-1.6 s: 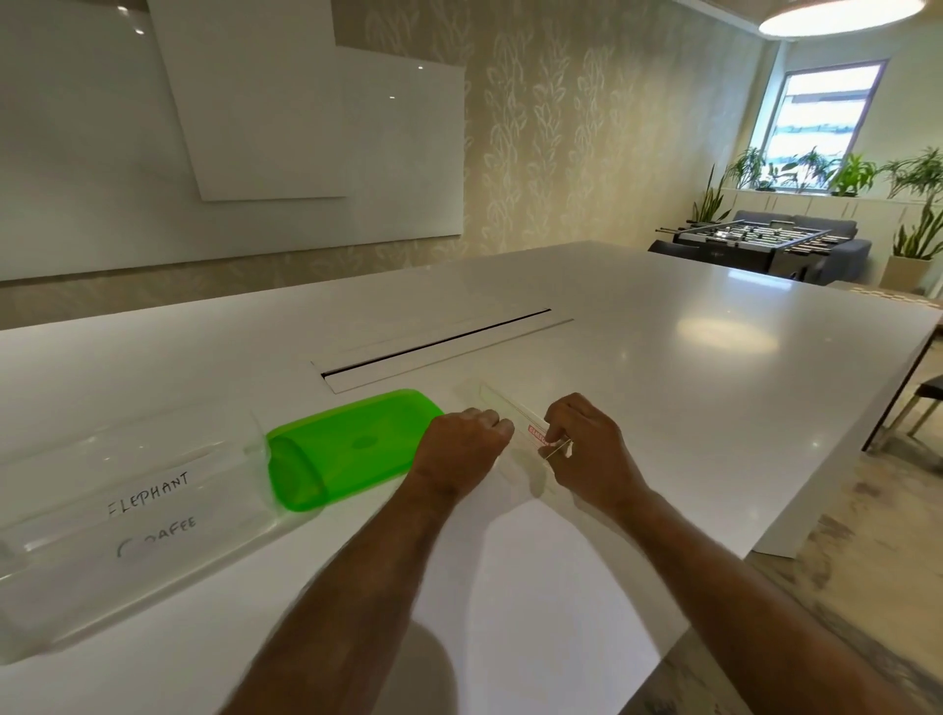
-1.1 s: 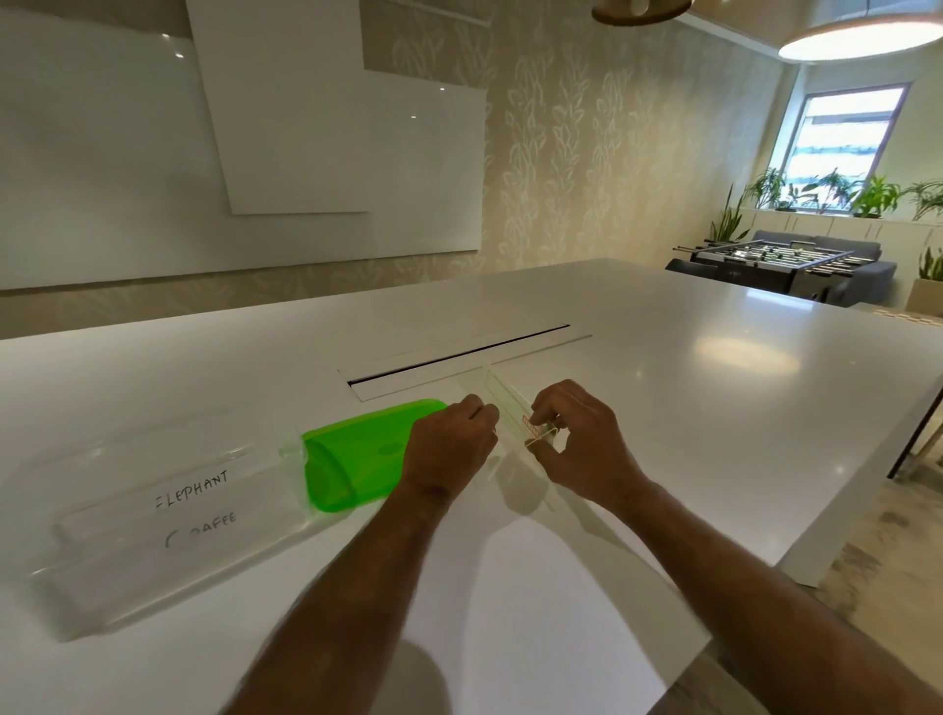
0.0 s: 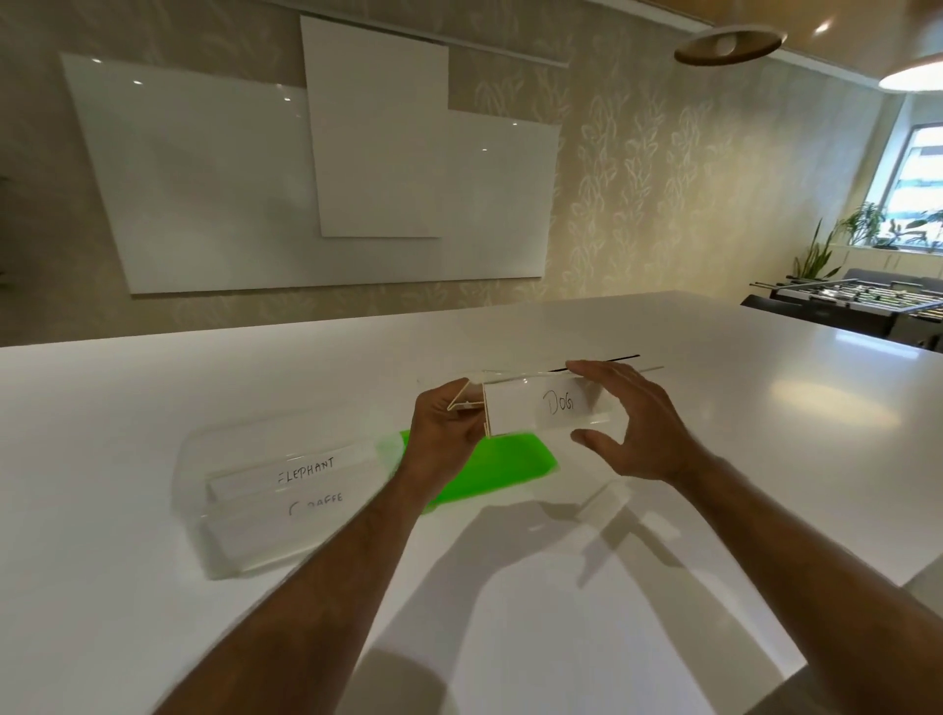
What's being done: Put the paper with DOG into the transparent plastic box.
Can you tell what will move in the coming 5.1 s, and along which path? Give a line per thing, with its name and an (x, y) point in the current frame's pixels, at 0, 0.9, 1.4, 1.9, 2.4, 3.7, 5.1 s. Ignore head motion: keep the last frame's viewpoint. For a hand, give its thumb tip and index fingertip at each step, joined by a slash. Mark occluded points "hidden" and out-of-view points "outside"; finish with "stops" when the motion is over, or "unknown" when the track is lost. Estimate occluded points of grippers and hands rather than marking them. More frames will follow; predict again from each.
DOG paper in clear holder: (548, 402) (399, 394) (304, 414) (294, 436) (299, 465) (289, 466) (184, 606)
transparent plastic box: (287, 489) (287, 489) (287, 489) (287, 489) (287, 489) (297, 482) (188, 641)
left hand: (494, 415)/(498, 396) (339, 412)/(316, 382) (255, 435)/(233, 403) (240, 459)/(235, 429) (251, 486)/(242, 451) (140, 449)/(237, 434) outside/(96, 568)
right hand: (574, 434)/(574, 363) (444, 424)/(440, 359) (360, 436)/(353, 375) (349, 432)/(333, 409) (348, 451)/(332, 438) (394, 394)/(359, 416) (337, 494)/(281, 519)

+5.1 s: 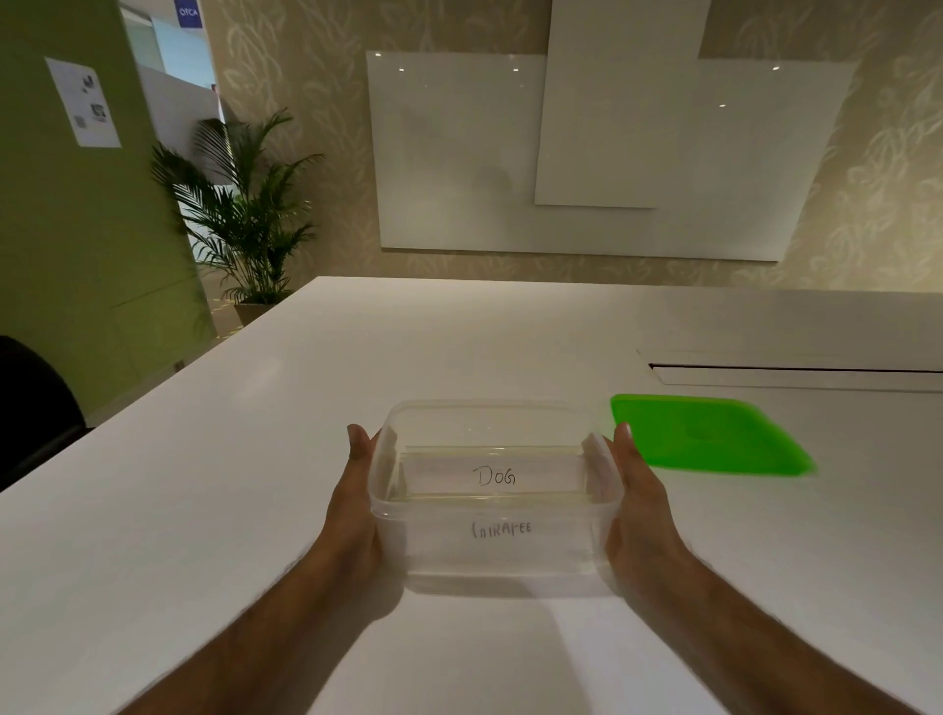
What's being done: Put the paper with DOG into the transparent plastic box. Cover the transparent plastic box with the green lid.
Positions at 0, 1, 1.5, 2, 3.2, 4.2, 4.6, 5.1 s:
green plastic lid: (706, 433) (706, 433) (706, 433) (724, 431) (760, 347) (622, 439) (579, 333) (545, 359)
left hand: (362, 426)/(436, 429) (617, 391)/(573, 316) (717, 395)/(650, 334) (712, 426)/(619, 400) (677, 303)/(648, 301) (575, 300)/(583, 296) (504, 273)/(515, 320) (472, 322)/(468, 316)
right hand: (612, 425)/(555, 433) (689, 410)/(728, 355) (783, 416)/(828, 373) (785, 427)/(807, 430) (850, 338)/(855, 337) (635, 343)/(611, 346) (634, 328)/(644, 312) (653, 319)/(612, 320)

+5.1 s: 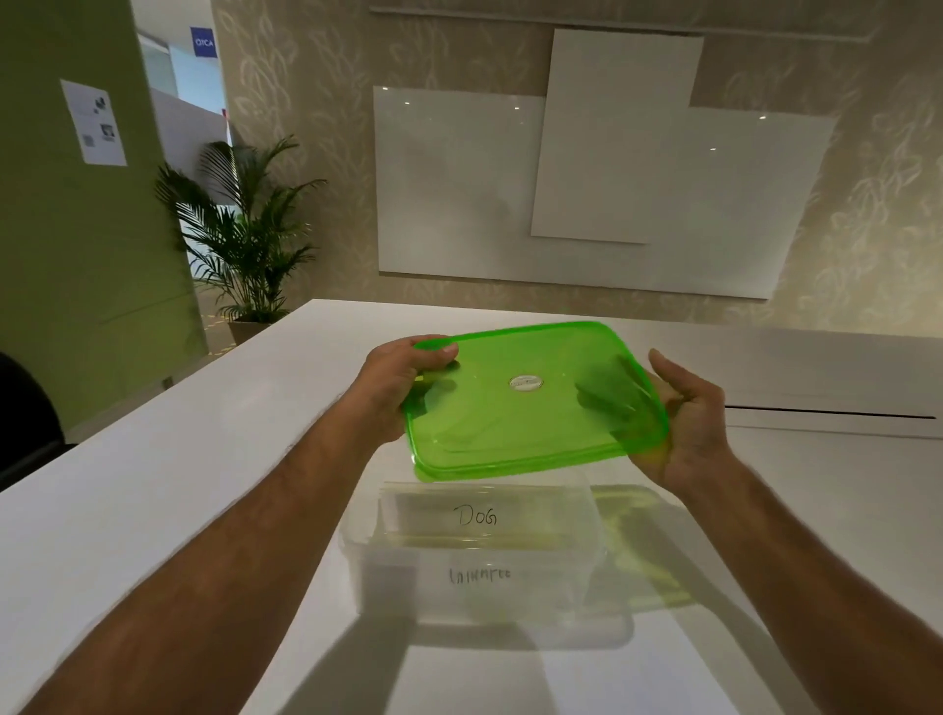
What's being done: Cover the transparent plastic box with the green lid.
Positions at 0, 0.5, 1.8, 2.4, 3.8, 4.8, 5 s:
green plastic lid: (530, 398) (488, 441) (475, 491) (476, 493) stops
left hand: (459, 357)/(456, 350) (408, 372)/(414, 367) (406, 429)/(410, 425) (404, 423)/(409, 446) (433, 402)/(399, 437) (406, 423)/(402, 434) (424, 418)/(402, 441)
right hand: (638, 361)/(598, 360) (583, 377)/(560, 381) (563, 435)/(550, 443) (554, 439)/(539, 454) (553, 441)/(534, 460) stops

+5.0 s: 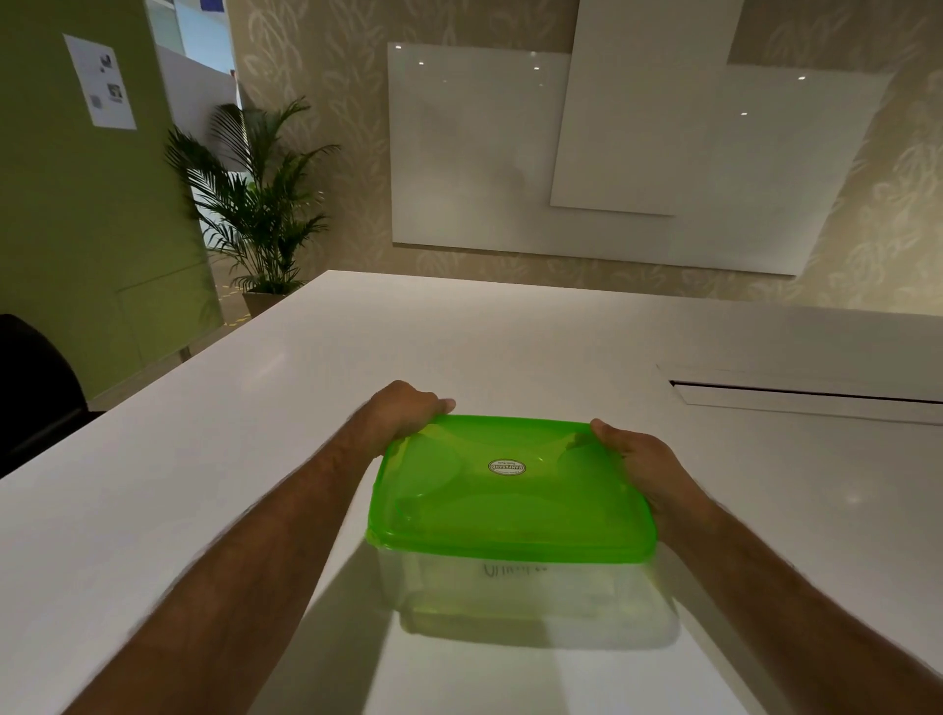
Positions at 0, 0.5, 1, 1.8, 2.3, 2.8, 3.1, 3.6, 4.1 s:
left hand: (452, 398)/(427, 421) (421, 428)/(389, 475) (413, 530)/(364, 532) (407, 550)/(363, 557) (411, 478)/(352, 510) (502, 466)/(482, 421) (497, 466)/(480, 420) (497, 466)/(480, 420) (504, 459)/(483, 407)
right hand: (589, 426)/(571, 446) (602, 443)/(622, 482) (622, 533)/(654, 566) (629, 547)/(659, 565) (635, 476)/(653, 527) (508, 470)/(531, 418) (506, 475)/(525, 424) (506, 475)/(526, 423) (513, 463)/(530, 412)

